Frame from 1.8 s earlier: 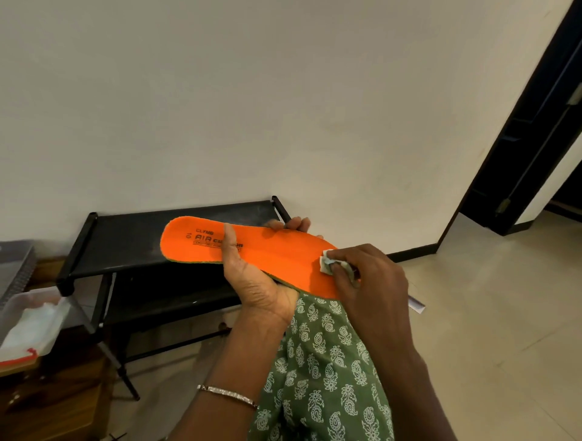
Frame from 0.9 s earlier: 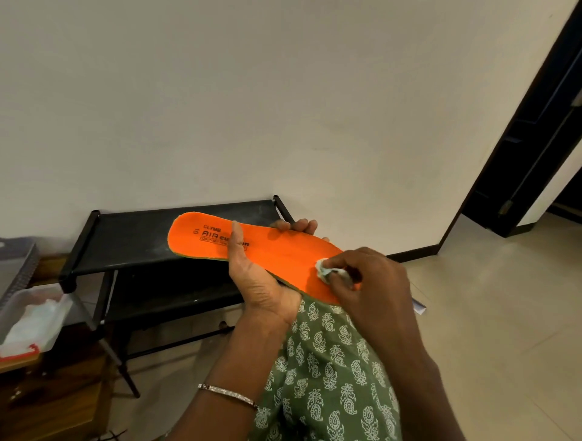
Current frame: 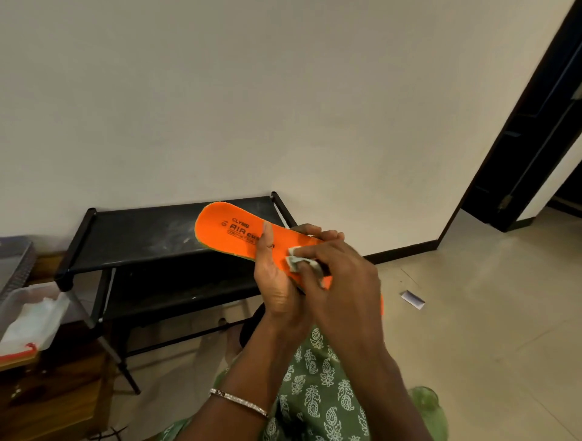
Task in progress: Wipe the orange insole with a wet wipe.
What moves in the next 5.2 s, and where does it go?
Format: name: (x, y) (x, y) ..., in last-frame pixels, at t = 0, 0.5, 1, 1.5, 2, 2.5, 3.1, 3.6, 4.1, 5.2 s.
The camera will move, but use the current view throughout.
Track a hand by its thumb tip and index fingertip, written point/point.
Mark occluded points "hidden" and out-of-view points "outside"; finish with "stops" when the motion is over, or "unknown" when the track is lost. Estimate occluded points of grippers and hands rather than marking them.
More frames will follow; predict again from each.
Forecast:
orange insole: (284, 251) (275, 251) (264, 250) (271, 254) (304, 261) (299, 261) (275, 258) (264, 256) (253, 255) (270, 252)
crumpled pale green wet wipe: (301, 261) (326, 277) (354, 285) (348, 270) (323, 258) (318, 265) (313, 275) (393, 256) (304, 292) (327, 276)
left hand: (274, 224)/(324, 234) (261, 222)/(308, 233) (243, 218)/(293, 225) (250, 223)/(299, 233) (298, 234)/(337, 245) (288, 233)/(331, 242) (254, 230)/(303, 238) unknown
right hand: (303, 263)/(296, 251) (321, 275)/(317, 270) (352, 284)/(347, 279) (346, 269)/(345, 261) (322, 260)/(322, 249) (317, 265)/(314, 254) (314, 277)/(307, 270) (394, 253)/(404, 252) (308, 302)/(299, 293) (325, 278)/(325, 270)

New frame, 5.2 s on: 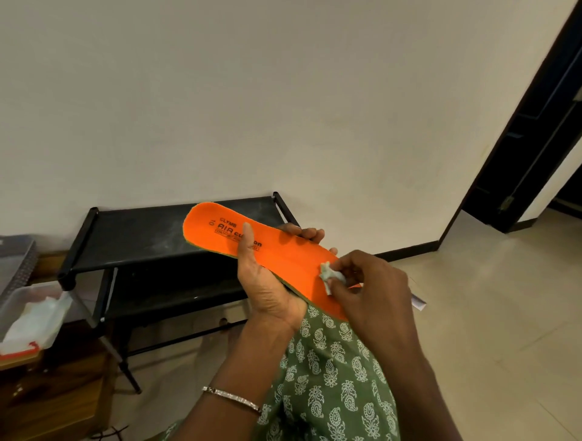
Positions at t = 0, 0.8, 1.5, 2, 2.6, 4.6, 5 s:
orange insole: (273, 252) (297, 257) (302, 268) (299, 262) (282, 244) (361, 348) (364, 344)
crumpled pale green wet wipe: (330, 276) (296, 272) (319, 276) (316, 266) (311, 273) (404, 375) (391, 391)
left hand: (257, 225)/(305, 233) (273, 238)/(334, 242) (276, 238)/(335, 249) (279, 237)/(338, 246) (259, 218)/(311, 220) (352, 380)/(342, 386) (369, 390)/(357, 389)
right hand: (328, 278)/(328, 270) (302, 276)/(292, 260) (324, 279)/(318, 268) (318, 269)/(316, 255) (313, 278)/(311, 266) (403, 374)/(403, 376) (390, 391)/(390, 393)

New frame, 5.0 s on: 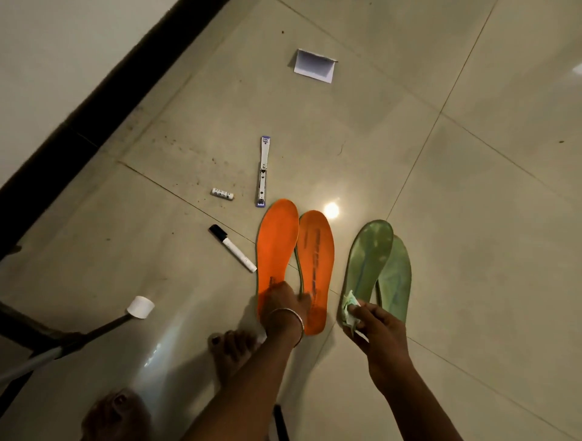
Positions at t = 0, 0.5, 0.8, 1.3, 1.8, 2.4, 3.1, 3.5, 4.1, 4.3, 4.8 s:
crumpled pale green wet wipe: (351, 309) (352, 300) (367, 263) hidden hidden hidden hidden hidden hidden hidden hidden
left hand: (308, 292)/(291, 296) (326, 298)/(317, 302) unknown
right hand: (350, 310)/(350, 312) (349, 300)/(354, 302) (366, 261)/(368, 264) unknown

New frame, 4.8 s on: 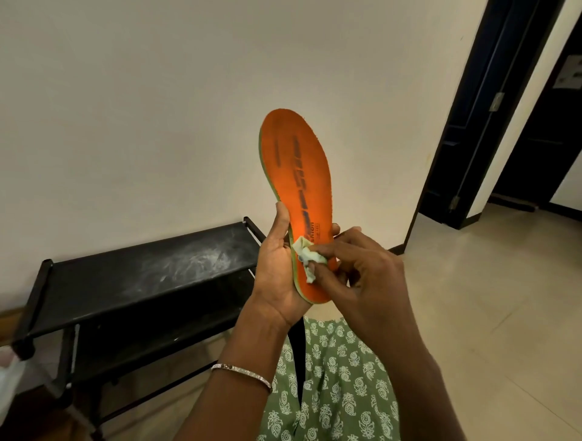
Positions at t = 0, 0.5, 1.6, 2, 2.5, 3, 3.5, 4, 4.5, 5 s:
orange insole with dark streaks: (304, 205) (296, 203) (303, 214) (318, 219) (315, 225) (316, 222) (323, 220) (325, 221) (321, 222) (307, 220)
crumpled pale green wet wipe: (308, 256) (316, 262) (306, 274) (319, 248) (318, 248) (314, 251) (317, 247) (322, 244) (315, 255) (298, 281)
left hand: (285, 204)/(339, 222) (274, 203)/(334, 228) (288, 212)/(336, 230) (305, 213)/(344, 223) (305, 217)/(341, 232) (294, 217)/(342, 227) (300, 218)/(342, 228) (303, 220)/(347, 231) (296, 222)/(339, 233) (284, 218)/(332, 244)
right hand: (311, 262)/(308, 244) (319, 268)/(316, 254) (308, 275)/(302, 260) (322, 250)/(321, 235) (320, 249)/(320, 236) (316, 250)/(314, 233) (321, 245)/(318, 232) (323, 243)/(323, 233) (314, 254)/(312, 244) (301, 285)/(296, 270)

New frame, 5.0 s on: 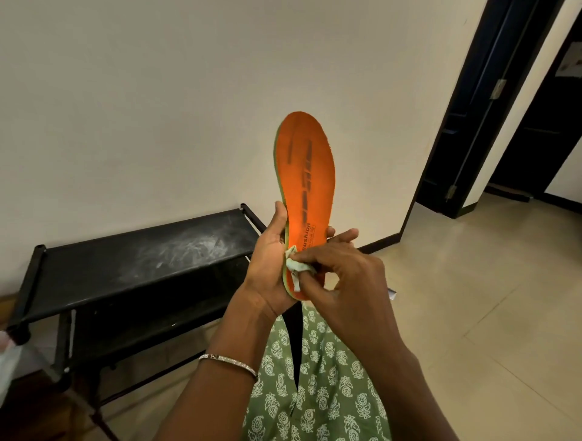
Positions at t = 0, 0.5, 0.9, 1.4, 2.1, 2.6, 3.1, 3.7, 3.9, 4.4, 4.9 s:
orange insole with dark streaks: (306, 204) (309, 204) (318, 204) (320, 209) (317, 209) (315, 206) (315, 208) (308, 210) (302, 213) (304, 216) (302, 219)
crumpled pale green wet wipe: (296, 265) (299, 257) (338, 206) (318, 216) (307, 228) (310, 211) (311, 213) (306, 213) (294, 241) (293, 246) (291, 252)
left hand: (282, 201)/(331, 228) (287, 199)/(336, 228) (293, 208)/(340, 215) (297, 208)/(336, 215) (292, 209)/(337, 221) (292, 205)/(334, 214) (291, 209)/(334, 216) (282, 206)/(326, 213) (278, 206)/(326, 220) (281, 209)/(326, 224) (280, 209)/(323, 225)
right hand: (300, 268)/(294, 253) (299, 261)/(296, 247) (339, 208)/(353, 195) (317, 224)/(317, 200) (310, 238)/(306, 228) (315, 218)/(316, 206) (319, 221)/(319, 208) (313, 222)/(313, 208) (300, 250)/(299, 237) (300, 257)/(297, 242) (298, 264)/(293, 250)

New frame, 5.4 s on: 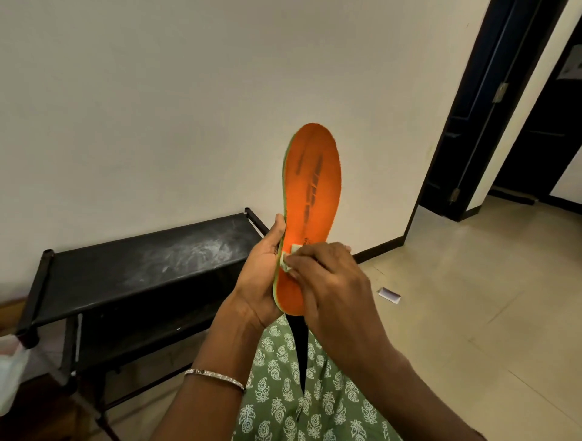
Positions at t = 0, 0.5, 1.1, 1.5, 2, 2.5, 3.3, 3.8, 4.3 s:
orange insole with dark streaks: (306, 218) (309, 220) (301, 223) (304, 226) (299, 235) (290, 239) (272, 247) (286, 251) (283, 241)
crumpled pale green wet wipe: (289, 258) (295, 254) (289, 288) (296, 257) (299, 241) (289, 248) (275, 260) (285, 261) (280, 266)
left hand: (284, 212)/(327, 231) (284, 216)/(328, 231) (285, 211)/(333, 242) (293, 214)/(332, 231) (293, 222)/(331, 232) (279, 233)/(316, 242) (260, 241)/(297, 247) (266, 248)/(308, 255) (264, 232)/(310, 245)
right hand: (302, 280)/(291, 260) (303, 274)/(291, 255) (288, 301)/(282, 286) (303, 271)/(296, 258) (305, 251)/(302, 241) (298, 256)/(296, 247) (281, 266)/(277, 259) (292, 268)/(291, 260) (292, 276)/(285, 262)

